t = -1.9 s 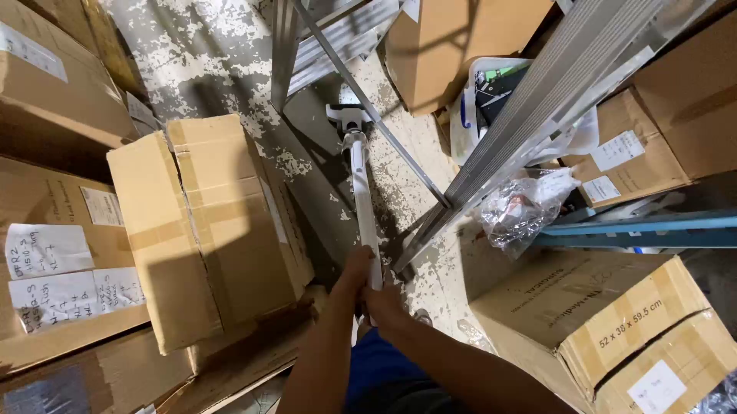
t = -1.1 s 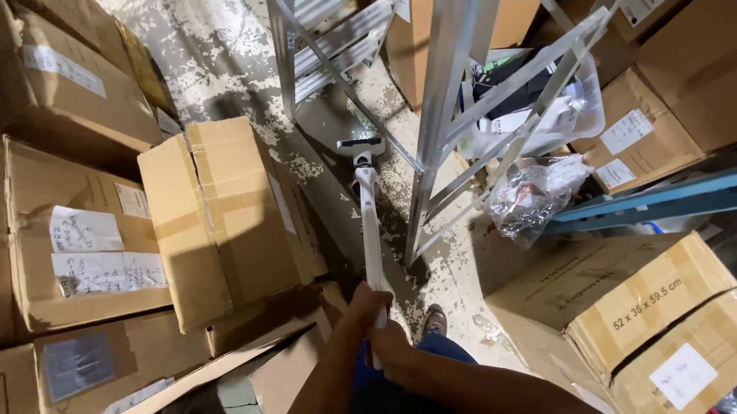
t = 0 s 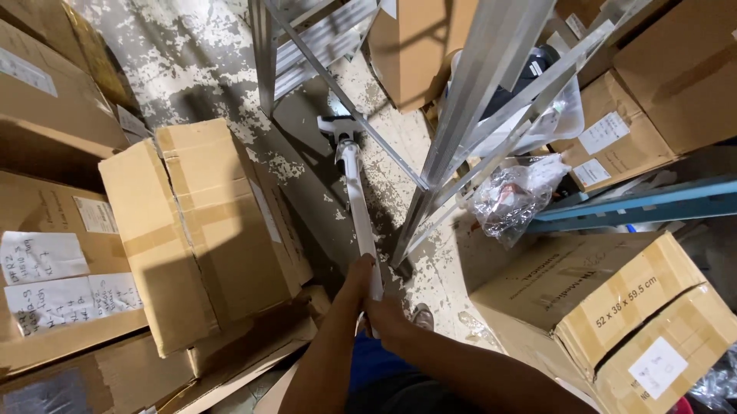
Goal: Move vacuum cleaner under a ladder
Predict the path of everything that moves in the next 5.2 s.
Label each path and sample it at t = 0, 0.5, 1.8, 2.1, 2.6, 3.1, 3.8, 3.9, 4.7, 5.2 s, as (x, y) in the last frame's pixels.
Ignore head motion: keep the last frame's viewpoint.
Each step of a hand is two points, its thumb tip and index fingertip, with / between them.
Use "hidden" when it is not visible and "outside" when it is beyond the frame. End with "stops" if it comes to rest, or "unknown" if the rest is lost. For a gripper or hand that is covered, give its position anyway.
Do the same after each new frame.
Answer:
white stick vacuum cleaner: (357, 201) (364, 234) (349, 186) (352, 193) (371, 277) (364, 240) (341, 216) (332, 215) (358, 203) (366, 226)
left hand: (372, 268)/(372, 264) (376, 302)/(364, 303) (370, 232)/(371, 239) (377, 247)/(376, 254) (390, 357)/(379, 350) (378, 304)/(372, 304) (337, 294)/(327, 292) (324, 299)/(319, 281) (369, 256)/(358, 253) (375, 285)/(371, 286)
right hand: (361, 304)/(362, 309) (366, 349)/(372, 357) (346, 268)/(351, 279) (346, 272)/(347, 284) (356, 406)/(355, 409) (350, 336)/(347, 342) (299, 300)/(297, 310) (285, 306)/(294, 311) (333, 287)/(336, 280) (356, 332)/(355, 329)

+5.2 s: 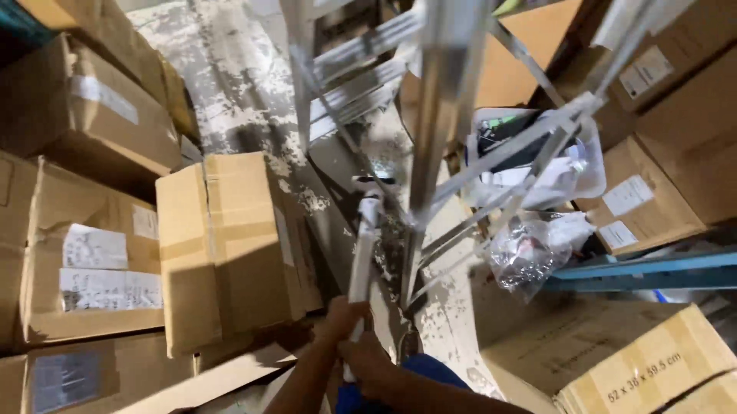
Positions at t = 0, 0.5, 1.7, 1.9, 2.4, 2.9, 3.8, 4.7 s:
white stick vacuum cleaner: (364, 253) (312, 228) (249, 139) (244, 126) (218, 85) (216, 45) outside outside
left hand: (367, 310)/(364, 311) (341, 271)/(336, 281) (295, 179)/(282, 189) (288, 162)/(282, 171) (261, 115)/(261, 126) (246, 88)/(249, 92) (197, 22)/(198, 25) outside
right hand: (339, 348)/(338, 346) (331, 312)/(330, 315) (270, 192)/(271, 197) (273, 183)/(276, 183) (242, 129)/(243, 125) (221, 96)/(231, 93) (188, 37)/(193, 44) outside

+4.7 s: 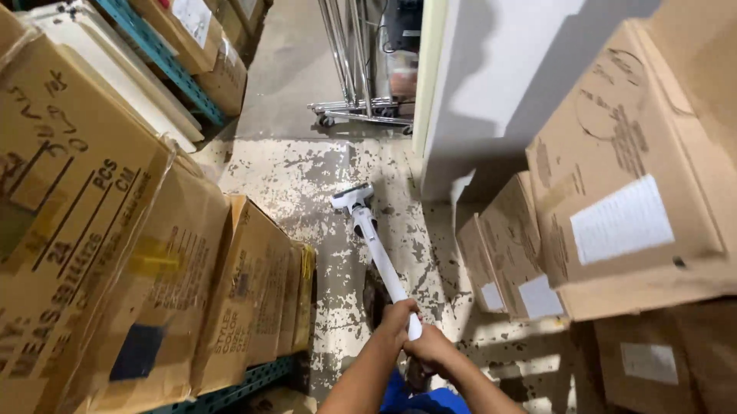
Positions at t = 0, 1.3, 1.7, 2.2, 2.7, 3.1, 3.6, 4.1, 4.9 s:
white stick vacuum cleaner: (380, 255) (301, 117) (263, 100) (215, 88) (190, 66) (162, 71) (106, 69) (79, 95) (32, 150)
left hand: (418, 311)/(416, 306) (353, 129)/(355, 131) (315, 96)/(318, 105) (264, 91)/(265, 93) (236, 59)/(240, 60) (206, 54)/(209, 56) (146, 48)/(148, 47) (98, 69)/(112, 79) (52, 116)/(61, 122)
right hand: (411, 347)/(407, 342) (353, 124)/(360, 121) (328, 100)/(330, 103) (273, 86)/(272, 88) (249, 45)/(249, 48) (213, 30)/(214, 40) (139, 11)/(140, 18) (104, 39)/(108, 53) (55, 89)/(62, 100)

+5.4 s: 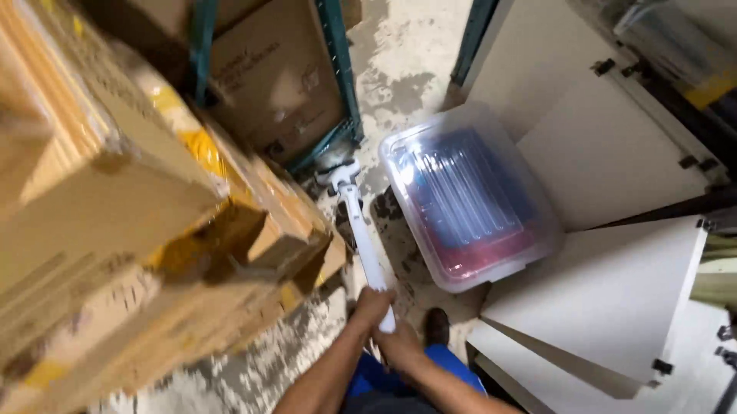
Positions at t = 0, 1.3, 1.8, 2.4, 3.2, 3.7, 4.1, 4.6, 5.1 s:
white stick vacuum cleaner: (362, 238) (349, 177) (363, 123) (390, 52) outside outside outside outside outside
left hand: (392, 297)/(388, 298) (331, 222)/(327, 220) (355, 158)/(347, 161) (382, 93)/(376, 101) (385, 16)/(383, 24) outside outside outside outside
right hand: (371, 329)/(376, 347) (293, 238)/(299, 238) (318, 167)/(320, 168) (349, 88)/(354, 90) (356, 6)/(357, 5) outside outside outside outside

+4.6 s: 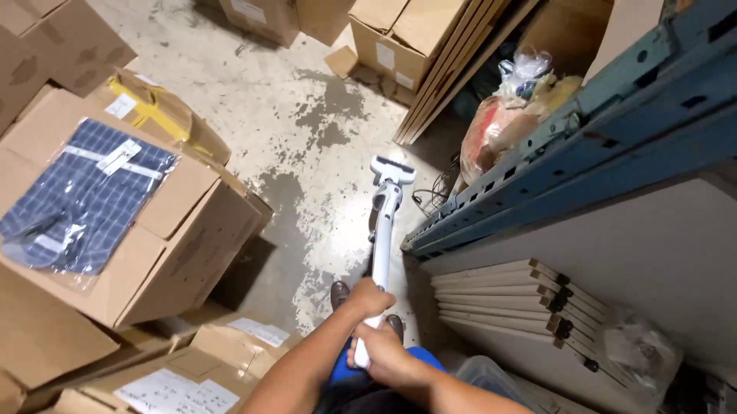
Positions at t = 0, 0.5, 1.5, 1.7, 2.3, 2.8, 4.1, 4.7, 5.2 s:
white stick vacuum cleaner: (381, 245) (383, 237) (347, 172) (341, 155) (354, 92) (342, 88) (301, 10) outside outside
left hand: (390, 301)/(381, 298) (394, 293)/(392, 296) (360, 230)/(348, 226) (348, 210)/(338, 207) (358, 139)/(354, 143) (342, 126)/(343, 130) (341, 39)/(343, 48) outside/(321, 2) outside
right hand: (351, 328)/(359, 324) (366, 332)/(371, 322) (321, 244)/(331, 248) (311, 224)/(319, 229) (325, 152)/(330, 149) (319, 157)/(324, 149) (350, 50)/(347, 53) outside/(327, 0) outside

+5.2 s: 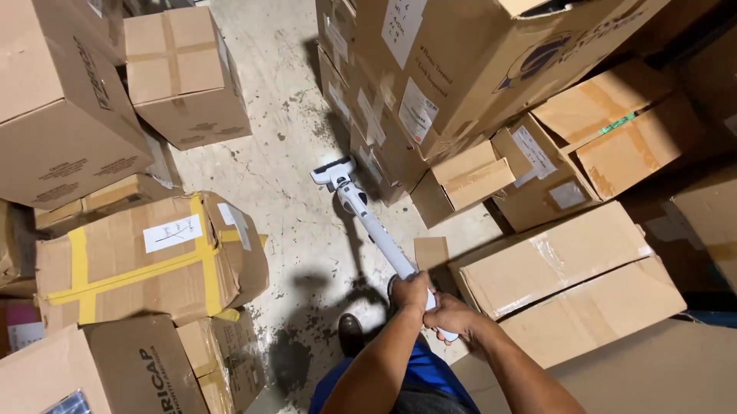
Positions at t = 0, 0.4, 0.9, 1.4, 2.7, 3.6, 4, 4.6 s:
white stick vacuum cleaner: (380, 237) (385, 201) (376, 166) (330, 112) (250, 24) outside outside outside
left hand: (422, 276)/(421, 282) (422, 245)/(409, 251) (409, 211)/(397, 217) (369, 161)/(370, 162) (250, 75)/(246, 71) outside outside outside
right hand: (428, 324)/(427, 316) (420, 279)/(423, 274) (405, 232)/(403, 226) (360, 175)/(359, 173) (218, 77)/(222, 84) outside outside outside

